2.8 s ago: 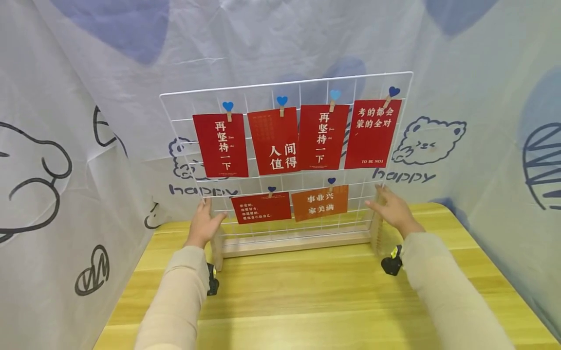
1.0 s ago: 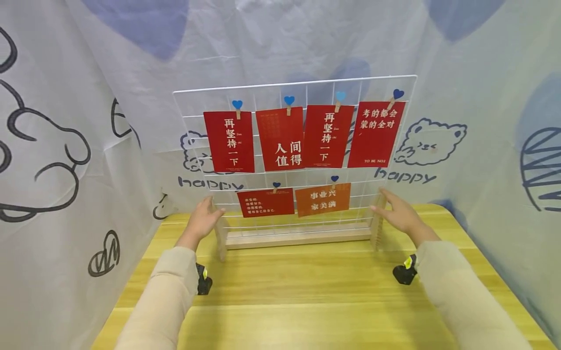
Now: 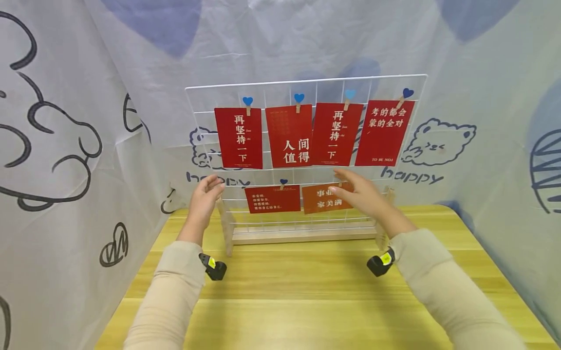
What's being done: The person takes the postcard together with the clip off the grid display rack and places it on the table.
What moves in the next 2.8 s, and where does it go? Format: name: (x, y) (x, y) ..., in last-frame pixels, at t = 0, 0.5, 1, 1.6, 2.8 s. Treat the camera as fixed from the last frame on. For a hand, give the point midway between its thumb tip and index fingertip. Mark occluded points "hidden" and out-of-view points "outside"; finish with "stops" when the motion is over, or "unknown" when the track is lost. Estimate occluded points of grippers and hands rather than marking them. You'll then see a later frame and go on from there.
left hand: (222, 179) (221, 174) (218, 169) (213, 155) (218, 140)
right hand: (327, 179) (302, 165) (290, 153) (276, 133) (249, 102)

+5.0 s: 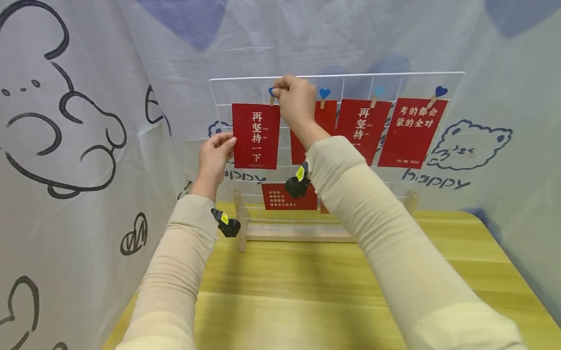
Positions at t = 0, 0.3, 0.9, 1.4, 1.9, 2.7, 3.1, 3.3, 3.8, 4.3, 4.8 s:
red postcard reading 再坚持一下: (256, 136) (256, 142) (263, 157) (261, 171) (260, 193) (261, 227) (259, 241) (257, 248) (254, 262) (248, 275) (247, 280)
wooden clip with blue heart: (273, 95) (279, 102) (296, 117) (313, 139) (338, 167) (366, 209) (381, 224) (387, 234) (398, 249) (409, 263) (414, 280)
left hand: (237, 139) (237, 144) (244, 158) (242, 173) (241, 193) (243, 225) (242, 238) (240, 245) (240, 258) (234, 270) (233, 275)
right hand: (272, 92) (280, 99) (296, 114) (311, 134) (335, 162) (362, 202) (375, 217) (381, 226) (394, 243) (403, 255) (406, 270)

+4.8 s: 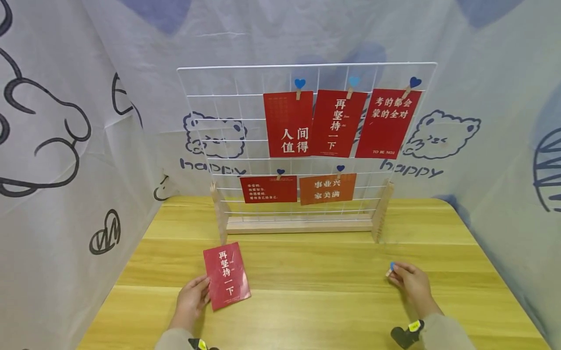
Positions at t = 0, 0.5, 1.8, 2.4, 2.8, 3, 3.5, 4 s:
wooden clip with blue heart: (391, 268) (392, 274) (392, 278) stops
left hand: (213, 271) (210, 272) (209, 273) (206, 266) (216, 256) (220, 251) (228, 236) (234, 222)
right hand: (384, 259) (384, 267) (390, 270) (392, 268) (381, 252) (375, 241) (362, 219) (349, 199)

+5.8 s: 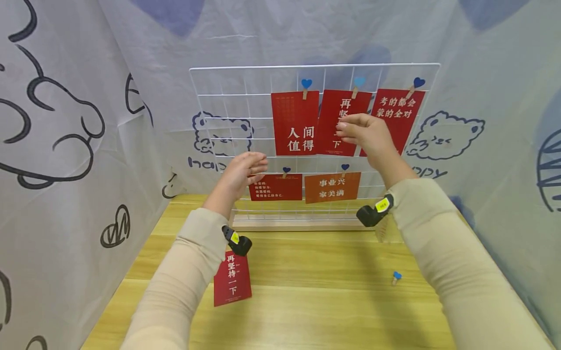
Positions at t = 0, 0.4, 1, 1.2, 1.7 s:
left hand: (264, 157) (265, 146) (264, 135) (264, 133) (266, 128)
right hand: (338, 126) (326, 112) (317, 92) (314, 86) (307, 81)

